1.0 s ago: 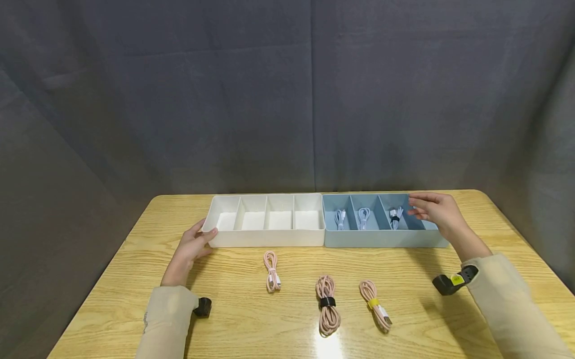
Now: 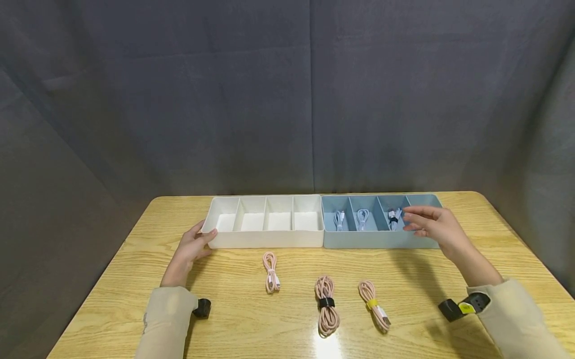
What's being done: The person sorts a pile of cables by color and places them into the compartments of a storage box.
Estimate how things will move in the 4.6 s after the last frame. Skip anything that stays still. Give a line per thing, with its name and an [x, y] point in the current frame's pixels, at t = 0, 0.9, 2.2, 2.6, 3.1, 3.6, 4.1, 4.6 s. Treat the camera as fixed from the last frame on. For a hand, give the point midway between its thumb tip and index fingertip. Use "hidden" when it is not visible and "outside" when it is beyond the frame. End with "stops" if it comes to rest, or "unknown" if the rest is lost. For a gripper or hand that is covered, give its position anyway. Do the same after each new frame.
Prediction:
pink cable with yellow strap: [372, 304] [372, 304] [372, 304] [372, 304] [372, 304] [374, 303] [373, 299] [372, 285]
right hand: [399, 211] [392, 231] [371, 267] [364, 277] [361, 282] [361, 283] [363, 278] [363, 266]

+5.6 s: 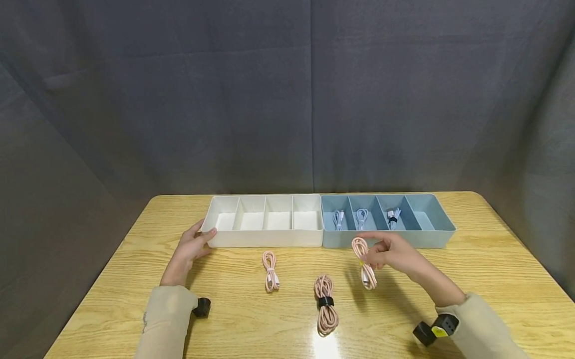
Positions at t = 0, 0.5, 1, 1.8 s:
pink cable with yellow strap: [364, 262] [353, 245] [344, 233] [332, 219]
right hand: [356, 243] [347, 229] [338, 218] [329, 204]

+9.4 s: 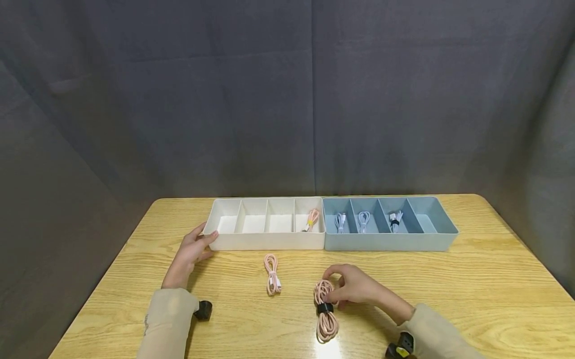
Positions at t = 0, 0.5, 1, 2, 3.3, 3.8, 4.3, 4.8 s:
pink cable with black strap: [325, 310] [326, 310] [325, 309] [324, 303] [311, 249] [299, 230] [288, 213] [281, 215]
right hand: [322, 284] [318, 284] [322, 284] [325, 274] [316, 228] [306, 211] [297, 197] [294, 197]

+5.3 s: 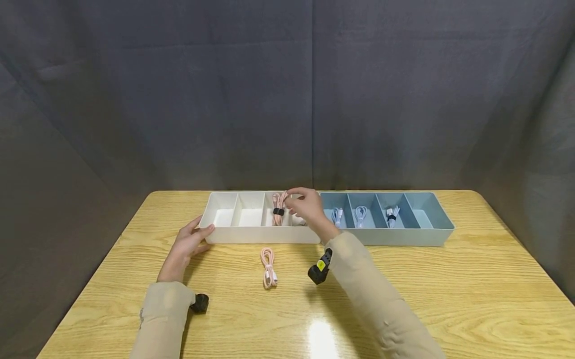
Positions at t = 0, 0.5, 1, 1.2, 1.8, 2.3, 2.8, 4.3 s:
small light pink cable: [269, 268] [269, 268] [269, 268] [269, 268] [269, 268] [269, 269] [267, 262] [253, 212]
right hand: [288, 195] [292, 200] [279, 230] [275, 236] [267, 253] [268, 258] [267, 252] [255, 201]

